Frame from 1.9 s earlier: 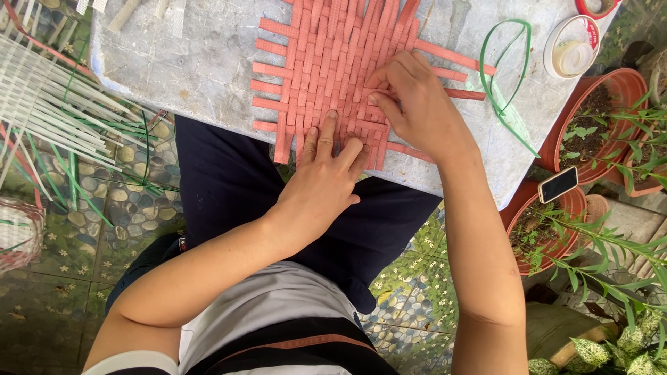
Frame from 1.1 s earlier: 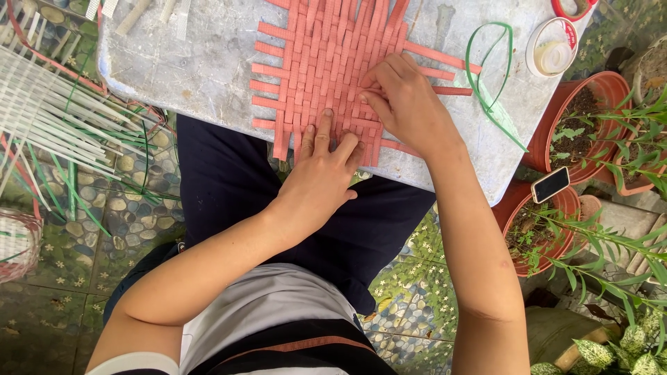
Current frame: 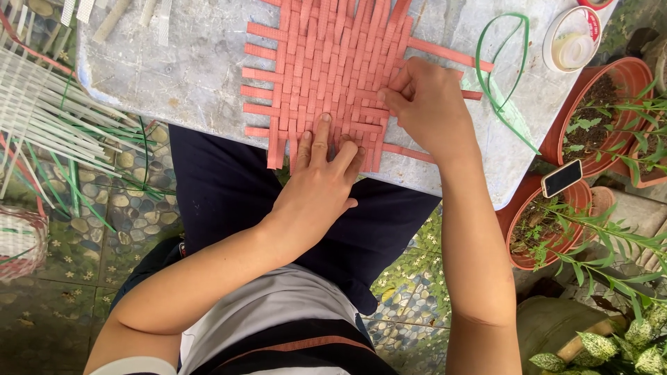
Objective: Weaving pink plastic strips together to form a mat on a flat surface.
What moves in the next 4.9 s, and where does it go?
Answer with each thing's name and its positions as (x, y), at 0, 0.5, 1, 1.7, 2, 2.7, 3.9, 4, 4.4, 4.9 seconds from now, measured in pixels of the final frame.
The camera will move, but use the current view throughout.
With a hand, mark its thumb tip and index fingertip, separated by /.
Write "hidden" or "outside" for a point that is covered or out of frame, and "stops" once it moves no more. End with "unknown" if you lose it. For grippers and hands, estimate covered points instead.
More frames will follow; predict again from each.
right hand: (387, 98)/(398, 101) (408, 90)/(419, 92) (507, 77)/(512, 93) (450, 96)/(440, 80) (400, 80)/(401, 81) (378, 83)/(392, 93) (379, 81)/(383, 89) (376, 81)/(382, 85) (388, 102)/(384, 85) (389, 87)/(385, 82)

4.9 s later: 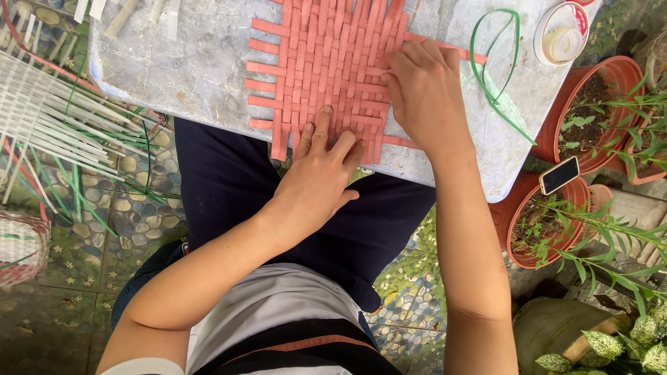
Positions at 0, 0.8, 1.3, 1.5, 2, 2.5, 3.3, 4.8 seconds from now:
pink woven mat: (332, 66) (333, 67) (334, 67) (336, 67) (341, 57) (344, 56) (341, 58) (338, 57)
left hand: (353, 191)/(356, 139) (354, 192)/(356, 140) (351, 189)/(358, 139) (350, 191)/(359, 142) (357, 98)/(363, 49) (354, 100)/(361, 41) (355, 97)/(359, 44) (336, 63)/(345, 51)
right hand: (388, 75)/(383, 70) (414, 77)/(408, 72) (410, 74)/(411, 76) (406, 75)/(407, 77) (424, 88)/(425, 74) (417, 84)/(422, 86) (413, 75)/(418, 90) (407, 75)/(416, 92)

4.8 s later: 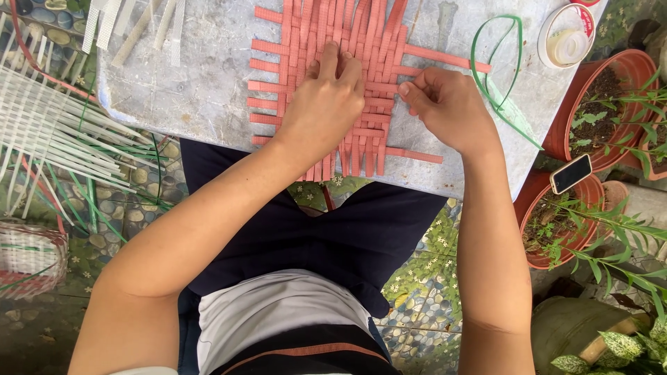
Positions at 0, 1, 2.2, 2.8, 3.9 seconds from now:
left hand: (334, 82)/(343, 69) (331, 83)/(340, 77) (328, 80)/(336, 84) (327, 79)/(335, 84) (331, 80)/(346, 77)

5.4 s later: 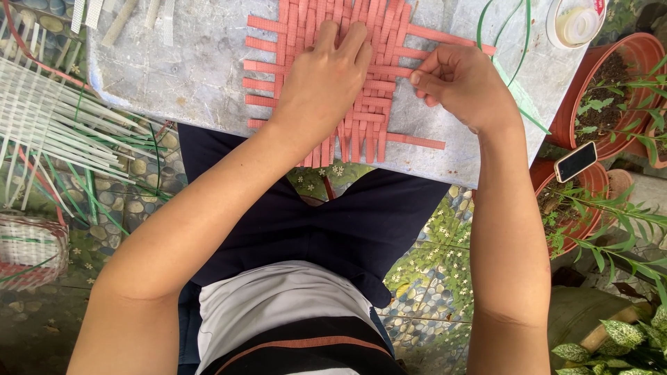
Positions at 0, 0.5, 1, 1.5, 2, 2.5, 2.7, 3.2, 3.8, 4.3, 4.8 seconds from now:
left hand: (339, 54)/(349, 51) (336, 60)/(348, 54) (336, 62)/(351, 52) (336, 63)/(352, 51) (336, 60)/(349, 54) (334, 63)/(350, 53) (342, 69)/(355, 48) (337, 65)/(353, 51) (330, 67)/(351, 50) stops
right hand: (413, 80)/(419, 83) (414, 81)/(419, 83) (412, 80)/(418, 80) (413, 78)/(419, 78) (413, 79)/(418, 77) (411, 77)/(419, 75) (407, 78)/(419, 77) (400, 75)/(416, 81) (457, 38)/(446, 51) (462, 64)/(465, 72) (422, 55)/(410, 44)

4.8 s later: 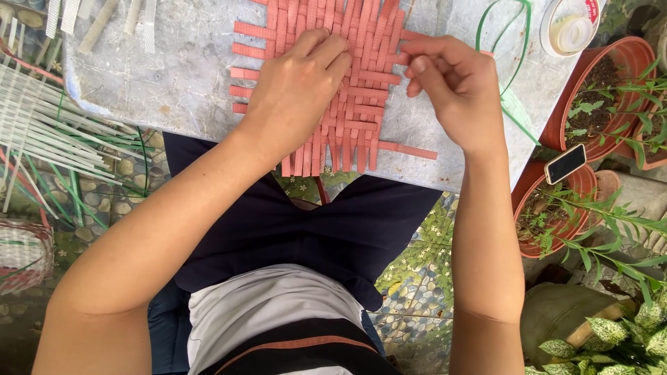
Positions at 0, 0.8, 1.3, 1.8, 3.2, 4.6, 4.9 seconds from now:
left hand: (323, 73)/(341, 57) (330, 71)/(335, 69) (325, 68)/(332, 70) (325, 70)/(332, 69) (334, 84)/(334, 50) (325, 79)/(332, 52) (329, 81)/(331, 59)
right hand: (416, 63)/(404, 52) (369, 47)/(375, 49) (369, 47)/(379, 52) (364, 45)/(365, 48) (392, 58)/(399, 58) (398, 51)/(408, 65) (397, 54)/(407, 65)

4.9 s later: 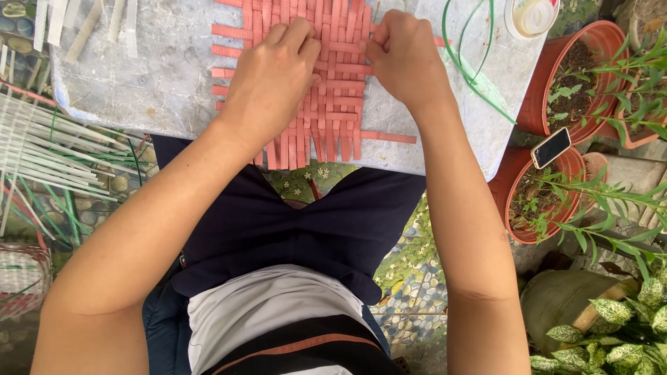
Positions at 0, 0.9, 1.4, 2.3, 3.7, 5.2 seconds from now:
pink woven mat: (303, 63) (304, 70) (309, 76) (288, 65) (289, 63) (290, 70)
green plastic strip: (467, 44) (467, 44) (467, 44) (475, 46) (360, 13) (377, 17)
left hand: (306, 75)/(306, 53) (240, 149)/(247, 125) (276, 160)/(271, 144) (218, 123)/(217, 107) (215, 115)/(226, 105) (217, 115)/(223, 105)
right hand: (370, 45)/(380, 55) (449, 135)/(388, 121) (403, 129)/(399, 102) (444, 92)/(469, 69) outside (401, 24)/(401, 8)

